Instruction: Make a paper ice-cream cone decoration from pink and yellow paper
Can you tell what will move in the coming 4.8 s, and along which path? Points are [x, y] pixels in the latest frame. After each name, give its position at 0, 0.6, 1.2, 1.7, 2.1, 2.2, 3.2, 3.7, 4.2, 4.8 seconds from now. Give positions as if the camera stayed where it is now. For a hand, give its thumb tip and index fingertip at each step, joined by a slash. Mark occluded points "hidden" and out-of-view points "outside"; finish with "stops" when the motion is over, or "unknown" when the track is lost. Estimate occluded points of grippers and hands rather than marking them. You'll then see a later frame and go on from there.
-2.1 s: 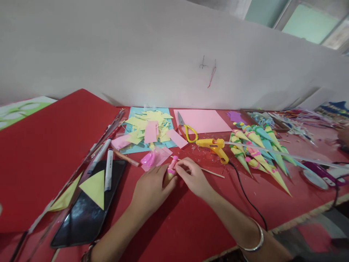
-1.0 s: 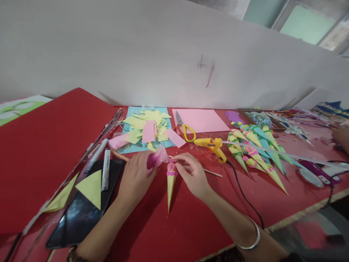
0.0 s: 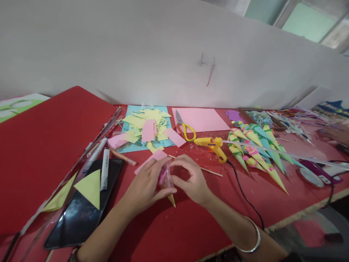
small clear plastic bag of pink dots: [166, 176] [167, 178] [168, 180] [151, 165] [162, 174] [164, 176] [150, 164] [145, 163] [150, 160] [131, 167]
left hand: [176, 187]/[172, 161] [178, 190]/[176, 164] [178, 189]/[177, 165] [159, 165]/[155, 149] [174, 180]/[168, 159] [175, 183]/[170, 161] [159, 164]/[151, 149] [150, 162]/[142, 151] [149, 162]/[148, 152] [158, 166]/[153, 162]
right hand: [170, 176]/[167, 170] [164, 183]/[163, 181] [169, 174]/[169, 179] [175, 165]/[172, 161] [172, 173]/[166, 171] [171, 175]/[165, 172] [177, 161]/[175, 162] [177, 161]/[175, 160] [177, 161]/[175, 158] [176, 163]/[174, 161]

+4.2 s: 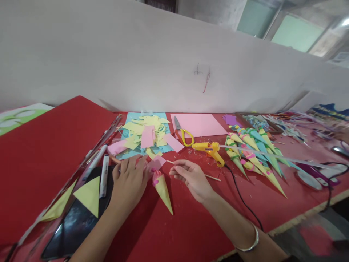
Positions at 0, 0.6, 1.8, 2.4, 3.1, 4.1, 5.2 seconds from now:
yellow paper cone with pink swirl top: [162, 188] [162, 188] [158, 171] [157, 171] [163, 179] stops
small clear plastic bag of pink dots: [149, 167] [132, 173] stops
left hand: [149, 168]/[148, 158] [157, 172]/[153, 169] [162, 173]/[161, 164] [164, 173]/[159, 165] [173, 181]/[166, 170] [173, 180]/[169, 169] [170, 187]/[167, 163]
right hand: [176, 167]/[174, 164] [175, 169]/[173, 167] [175, 168]/[175, 168] [175, 170]/[174, 170] [170, 178]/[163, 175] [169, 178]/[166, 170] [171, 178]/[166, 170]

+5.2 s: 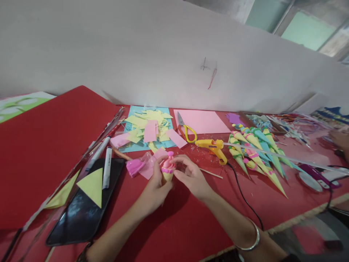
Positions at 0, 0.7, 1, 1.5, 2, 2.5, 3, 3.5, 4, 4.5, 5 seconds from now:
yellow paper cone with pink swirl top: [168, 172] [169, 174] [169, 175] [171, 176] [172, 178] [173, 178] [180, 181] [180, 193] stops
small clear plastic bag of pink dots: [136, 166] [136, 166] [136, 166] [136, 166] [136, 166] [136, 166] [150, 161] [164, 173] [168, 179] [170, 182] [170, 175]
left hand: [173, 181]/[170, 158] [175, 180]/[169, 155] [175, 180]/[169, 154] [177, 185]/[170, 155] [177, 184]/[171, 155] [159, 164]/[158, 151] [154, 165]/[150, 157] [167, 179]/[166, 164] [164, 182]/[171, 166] [160, 181]/[171, 165] [163, 180]/[171, 162]
right hand: [174, 172]/[170, 164] [172, 173]/[169, 166] [172, 174]/[169, 167] [173, 177]/[170, 167] [174, 178]/[170, 166] [174, 173]/[172, 157] [178, 168]/[172, 162] [172, 173]/[162, 173] [167, 179]/[163, 186] [164, 187]/[166, 190] [179, 163]/[176, 163]

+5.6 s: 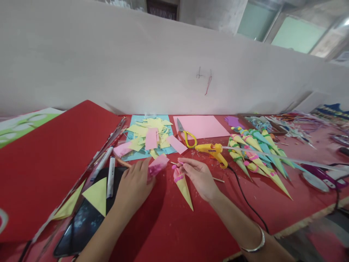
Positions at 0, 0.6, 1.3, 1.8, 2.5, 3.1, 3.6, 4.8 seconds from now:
yellow paper cone with pink swirl top: [182, 185] [182, 185] [176, 181] [174, 170] [173, 174] [169, 175] hidden [169, 176]
left hand: [151, 173]/[151, 160] [173, 177]/[176, 175] [178, 183]/[172, 184] [178, 174]/[170, 180] [179, 178]/[178, 172] [174, 174]/[173, 166] unknown
right hand: [183, 165]/[179, 161] [177, 173]/[175, 170] [183, 164]/[183, 164] [186, 162]/[184, 160] [181, 167]/[179, 165] [183, 164]/[180, 163] [180, 169]/[177, 166] [177, 173]/[172, 173]

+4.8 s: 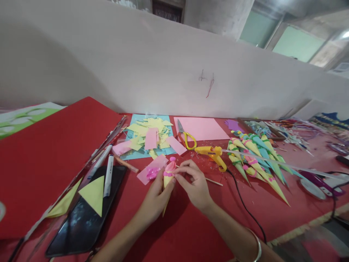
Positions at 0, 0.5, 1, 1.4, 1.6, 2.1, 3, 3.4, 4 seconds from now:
yellow paper cone with pink swirl top: [168, 177] [170, 177] [169, 176] [171, 178] [171, 178] [171, 178] [172, 179] [171, 184] [170, 199]
left hand: [174, 177]/[173, 165] [175, 179]/[172, 164] [176, 180]/[173, 164] [176, 182]/[172, 163] [176, 183]/[172, 163] [177, 182]/[173, 164] [172, 185]/[177, 172] [174, 192]/[175, 171] [181, 199]/[184, 185]
right hand: [176, 175]/[171, 174] [175, 175]/[177, 163] [177, 175]/[175, 163] [175, 175]/[176, 165] [175, 176]/[176, 165] [177, 177]/[176, 163] [180, 186]/[175, 162] [165, 197]/[169, 161] [167, 187]/[159, 182]

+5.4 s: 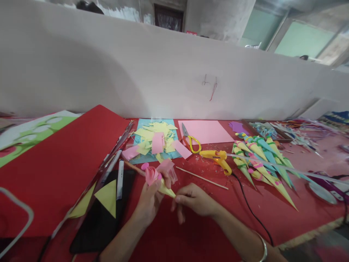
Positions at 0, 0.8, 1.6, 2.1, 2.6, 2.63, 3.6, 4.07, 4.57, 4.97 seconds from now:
yellow paper cone with pink swirl top: [159, 183] [160, 181] [159, 184] [158, 183] [157, 185] [157, 185] [156, 190] [154, 186] [158, 180] [163, 174]
left hand: [163, 178]/[164, 180] [164, 175]/[164, 168] [163, 173]/[162, 175] [162, 172]/[160, 167] [165, 173]/[159, 180] [165, 173]/[159, 180] unknown
right hand: [175, 198]/[173, 213] [171, 195]/[174, 210] [171, 198]/[177, 211] [170, 199]/[176, 210] [170, 200]/[174, 210] [170, 201]/[174, 210] [171, 201]/[173, 205] [171, 201]/[167, 209] [173, 196]/[175, 206] [173, 187]/[176, 200]

